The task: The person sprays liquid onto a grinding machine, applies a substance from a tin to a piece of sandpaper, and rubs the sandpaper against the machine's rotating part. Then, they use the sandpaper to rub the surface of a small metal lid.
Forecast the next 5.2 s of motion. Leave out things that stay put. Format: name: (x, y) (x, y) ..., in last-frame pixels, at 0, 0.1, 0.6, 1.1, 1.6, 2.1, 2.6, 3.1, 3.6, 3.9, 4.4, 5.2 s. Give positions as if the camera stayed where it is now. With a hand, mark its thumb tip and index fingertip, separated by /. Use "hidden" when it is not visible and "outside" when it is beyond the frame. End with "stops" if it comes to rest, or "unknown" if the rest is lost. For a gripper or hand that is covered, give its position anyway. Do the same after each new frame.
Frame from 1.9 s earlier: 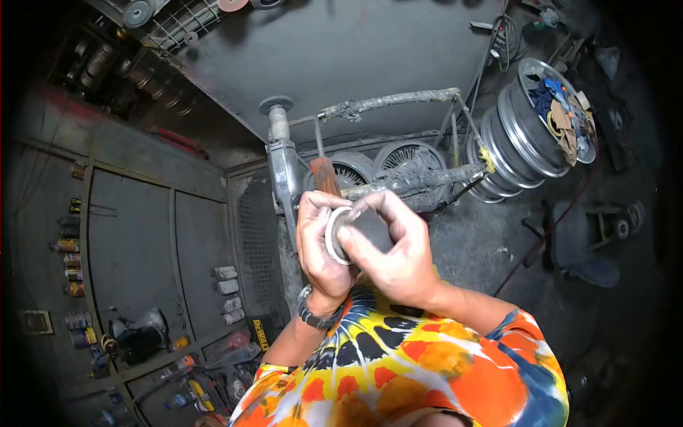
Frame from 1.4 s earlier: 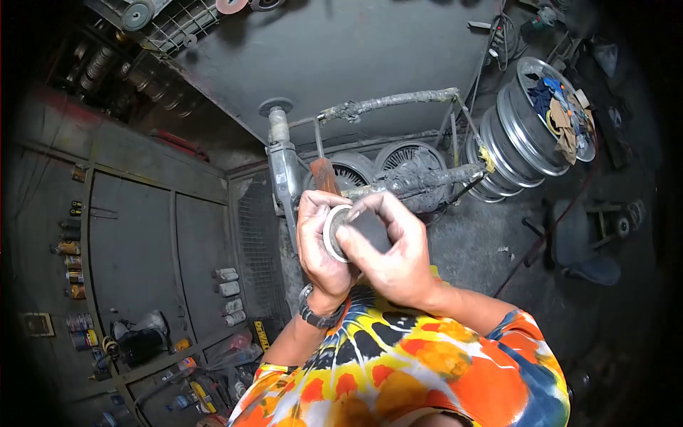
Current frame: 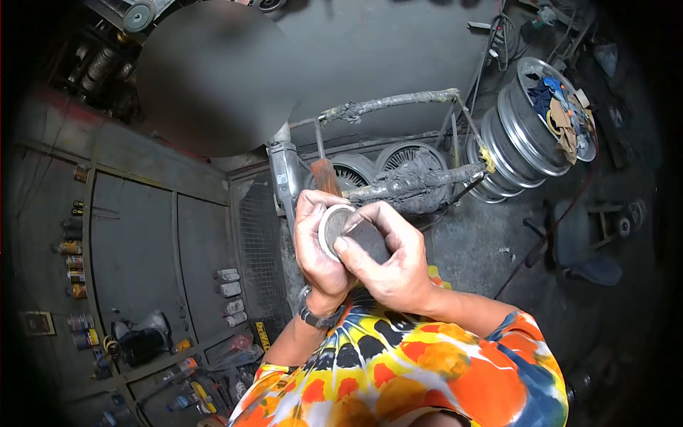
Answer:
folded dark gray sandpaper: (366, 240) (372, 218) (370, 222) (366, 220) (365, 224) (370, 214) (371, 218) (363, 236) (361, 237) (366, 208) (367, 213) (361, 229)
left hand: (316, 208)/(345, 207) (318, 209)/(347, 207) (322, 205)/(349, 205) (317, 202)/(344, 203) (313, 201)/(340, 203) (315, 203)/(340, 201) (313, 203)/(339, 204) (310, 205)/(335, 205) (303, 203)/(329, 201) stops
right hand: (341, 235)/(353, 218) (343, 229)/(354, 213) (342, 228)/(352, 213) (342, 221)/(351, 210) (339, 225)/(349, 211) (341, 223)/(351, 211) (343, 225)/(354, 212) (338, 225)/(349, 212) stops

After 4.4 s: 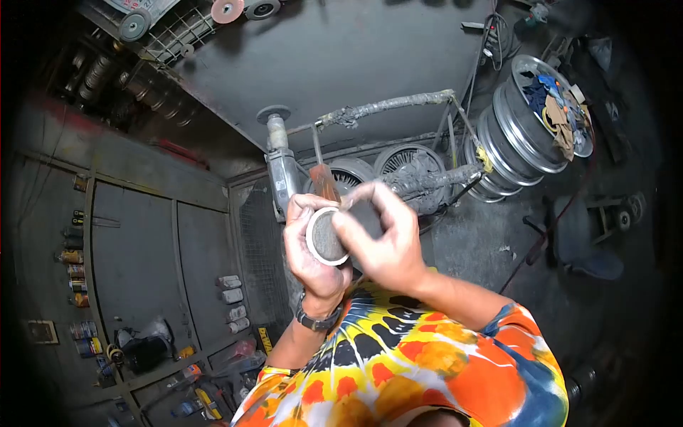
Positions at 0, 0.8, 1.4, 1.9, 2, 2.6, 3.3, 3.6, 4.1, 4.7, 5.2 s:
small round metal lid: (330, 236) (328, 233) (331, 230) (329, 227) (327, 224) stops
folded dark gray sandpaper: (364, 218) (359, 234) (362, 222) (358, 230) (357, 226) (358, 227) (360, 223) (359, 230) (357, 217) (357, 227) (359, 229)
left hand: (296, 212)/(326, 205) (298, 210)/(325, 206) (301, 205)/(329, 201) (298, 202)/(326, 199) (297, 200)/(325, 197) (291, 203)/(316, 195) (289, 207)/(317, 196) (289, 206)/(317, 197) (291, 204)/(323, 196) (297, 199)/(326, 193) (294, 197)/(323, 192)
right hand: (337, 227)/(345, 217) (335, 230)/(345, 219) (338, 217)/(348, 208) (333, 221)/(344, 209) (331, 226)/(342, 213) (332, 216)/(343, 204) (334, 216)/(344, 203) (333, 220)/(342, 207) (331, 215)/(342, 205) (332, 213)/(342, 202) (331, 219)/(340, 206)

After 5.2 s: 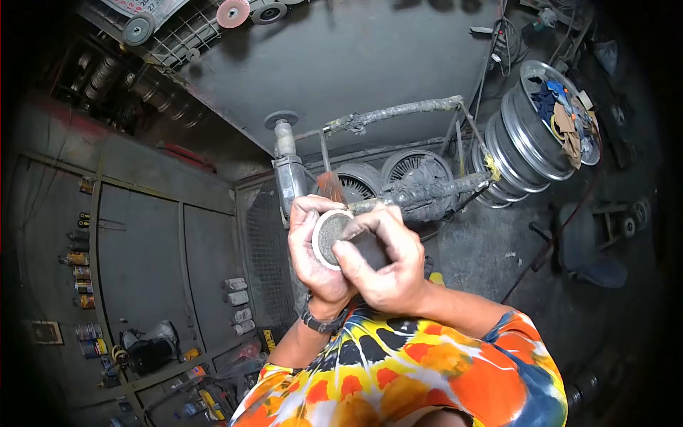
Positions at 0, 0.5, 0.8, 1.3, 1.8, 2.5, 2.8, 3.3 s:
small round metal lid: (335, 239) (335, 235) (344, 239) (349, 238) (336, 235) (230, 283) (181, 313) (147, 309)
folded dark gray sandpaper: (368, 248) (367, 238) (371, 215) (375, 230) (432, 211) (295, 231) (229, 250) (183, 265)
left hand: (304, 215)/(333, 210) (303, 214)/(333, 209) (309, 214)/(341, 209) (321, 206)/(351, 209) (303, 200)/(355, 208) (198, 272)/(222, 262) (162, 304)/(173, 296) (134, 299)/(143, 296)
right hand: (341, 238)/(350, 224) (344, 233)/(352, 224) (342, 227)/(351, 214) (348, 227)/(358, 216) (437, 190)/(427, 182) (307, 241)/(299, 216) (234, 250)/(235, 255) (180, 261)/(180, 256)

